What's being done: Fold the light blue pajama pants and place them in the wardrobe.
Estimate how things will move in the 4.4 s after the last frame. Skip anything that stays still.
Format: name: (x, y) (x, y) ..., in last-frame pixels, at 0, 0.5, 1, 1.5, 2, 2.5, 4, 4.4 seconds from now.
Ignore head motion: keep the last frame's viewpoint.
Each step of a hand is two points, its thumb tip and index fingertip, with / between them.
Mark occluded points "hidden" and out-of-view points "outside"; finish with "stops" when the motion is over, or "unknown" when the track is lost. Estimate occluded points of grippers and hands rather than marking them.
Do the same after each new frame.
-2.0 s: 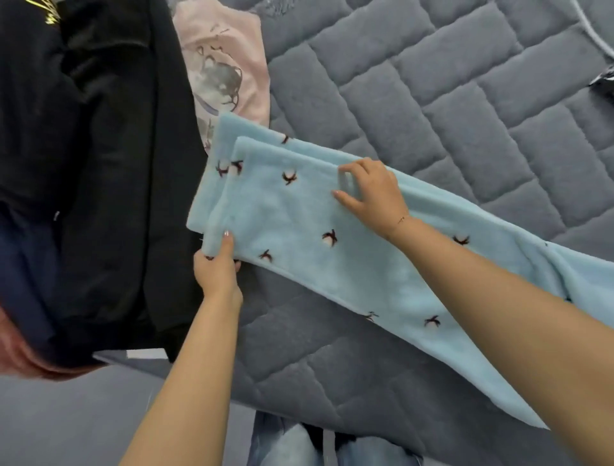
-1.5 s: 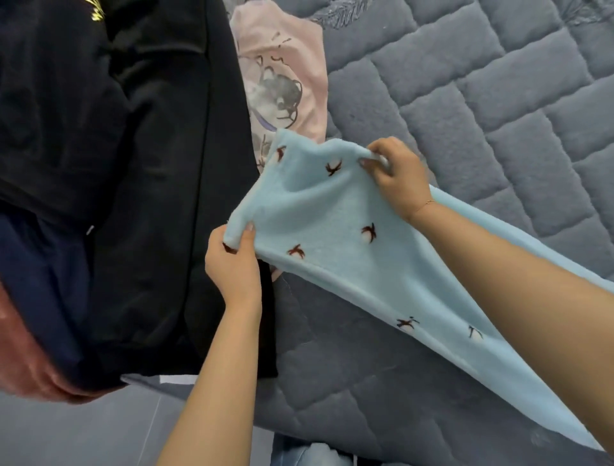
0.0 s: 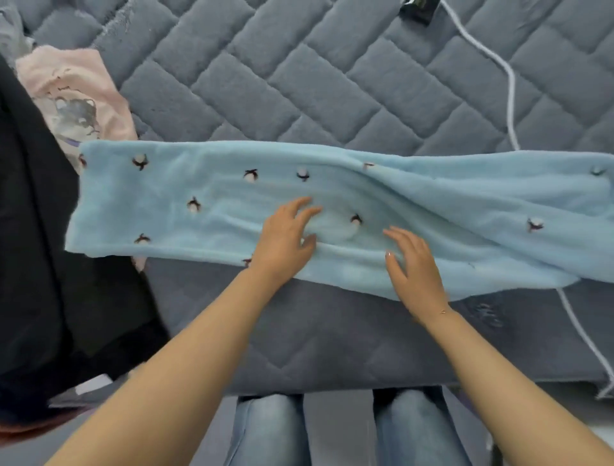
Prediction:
light blue pajama pants: (365, 219) (392, 217) (409, 210) (386, 214) (390, 215) (382, 219) (368, 221) (347, 220)
left hand: (312, 235)/(318, 209) (484, 194)/(485, 204) (487, 183)/(472, 177) (443, 278)/(407, 279) (485, 273)/(448, 257) (459, 303)/(461, 307) (221, 247)/(201, 254) (146, 243)/(150, 245)
right hand: (389, 253)/(385, 233) outside outside (526, 256)/(510, 228) (532, 249)/(537, 208) (539, 245)/(544, 211) (365, 295)/(361, 273) (272, 261)/(277, 264)

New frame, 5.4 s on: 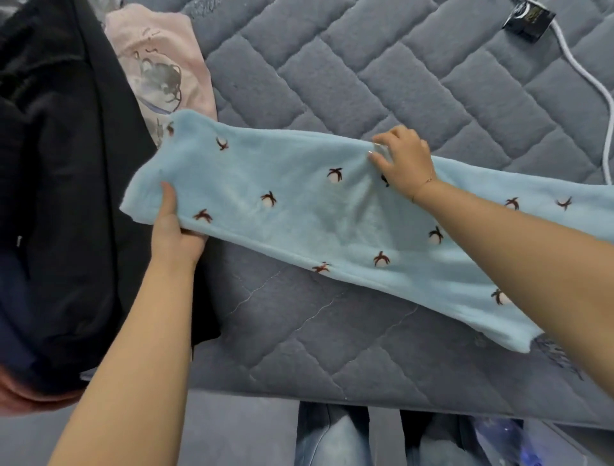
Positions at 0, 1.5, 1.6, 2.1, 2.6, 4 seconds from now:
light blue pajama pants: (413, 231) (469, 222) (473, 220) (460, 214) (499, 212) (314, 191)
left hand: (175, 178)/(197, 181) (495, 266)/(475, 274) (533, 259)/(508, 247) (540, 258)/(525, 236) (512, 230)/(506, 224) (215, 189)/(185, 200)
right hand: (370, 152)/(375, 138) (576, 286)/(558, 291) (594, 261)/(555, 262) outside outside (361, 261)/(363, 213)

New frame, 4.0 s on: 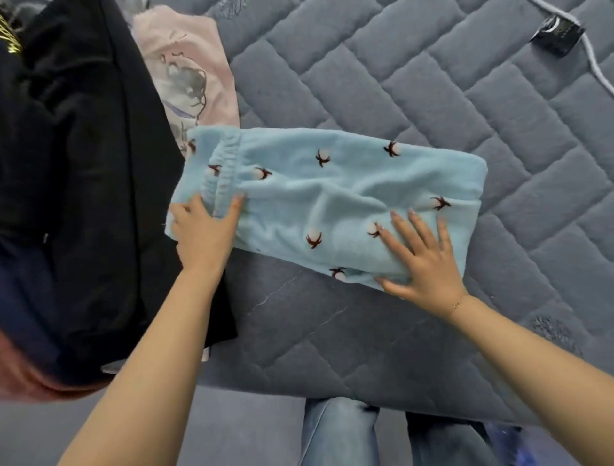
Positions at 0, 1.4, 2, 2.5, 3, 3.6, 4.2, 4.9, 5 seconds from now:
light blue pajama pants: (336, 202) (327, 202) (337, 209) (469, 329) (469, 329) (372, 247) (378, 250) (377, 254) (381, 259)
left hand: (240, 198)/(209, 205) (318, 226)/(313, 203) (423, 263)/(417, 267) (531, 439)/(523, 432) (400, 356)/(356, 341) (353, 247)/(333, 219) (364, 326)/(331, 333) (359, 360)/(342, 341) (328, 341)/(304, 320)
right hand: (378, 271)/(382, 225) (449, 214)/(453, 190) (441, 194)/(437, 194) (586, 361)/(595, 334) (524, 243)/(502, 248) (379, 236)/(371, 203) (484, 235)/(480, 226) (475, 251)/(465, 249) (464, 217)/(450, 208)

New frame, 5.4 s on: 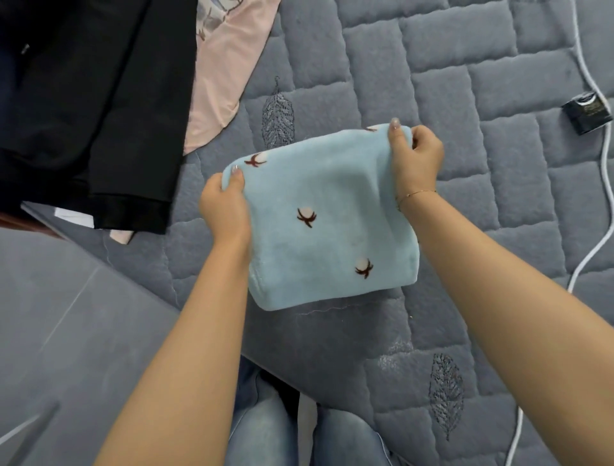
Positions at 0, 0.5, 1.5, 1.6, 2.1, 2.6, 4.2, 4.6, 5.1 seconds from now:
light blue pajama pants: (326, 216) (343, 208) (326, 216) (329, 220) outside hidden hidden hidden hidden
left hand: (238, 171)/(238, 189) (335, 211)/(323, 174) (282, 226)/(287, 225) (284, 231)/(292, 230) outside unknown
right hand: (391, 123)/(405, 150) (385, 190)/(400, 169) (362, 204)/(359, 200) (364, 202)/(357, 203) outside/(73, 400) unknown

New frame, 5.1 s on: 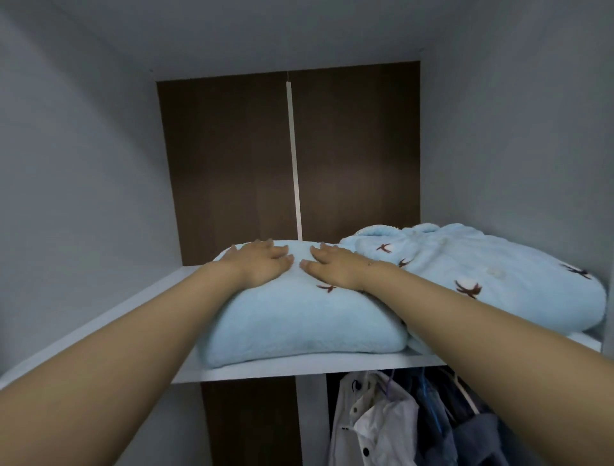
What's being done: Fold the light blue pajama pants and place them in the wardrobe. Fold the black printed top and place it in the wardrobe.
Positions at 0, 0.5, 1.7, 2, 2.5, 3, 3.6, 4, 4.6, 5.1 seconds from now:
light blue pajama pants: (297, 309) (293, 324) hidden hidden hidden hidden hidden hidden hidden hidden
left hand: (289, 255)/(286, 246) (254, 323)/(251, 246) unknown
right hand: (302, 262)/(310, 247) (344, 321)/(363, 248) unknown

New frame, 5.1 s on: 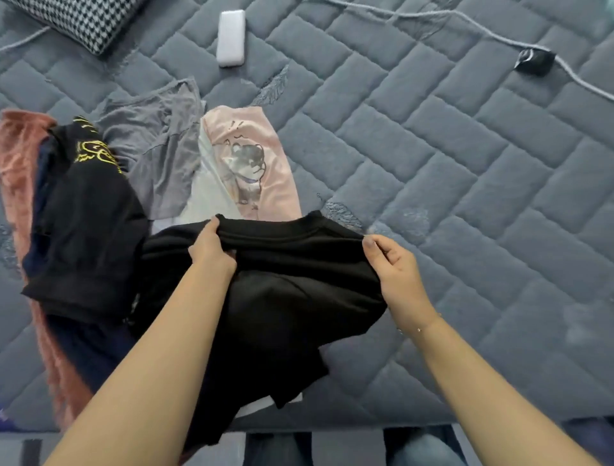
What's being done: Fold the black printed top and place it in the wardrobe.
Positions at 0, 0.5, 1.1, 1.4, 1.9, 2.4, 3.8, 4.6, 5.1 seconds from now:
black top with colorful printed sleeves: (269, 303) (388, 329) outside outside outside outside outside outside outside
left hand: (221, 213)/(217, 220) (380, 241)/(366, 247) outside outside outside (528, 305)/(477, 311) (498, 316)/(506, 326) (517, 421)/(508, 412) (564, 415)/(560, 410)
right hand: (362, 237)/(349, 250) (525, 308)/(510, 314) outside outside outside outside outside outside outside

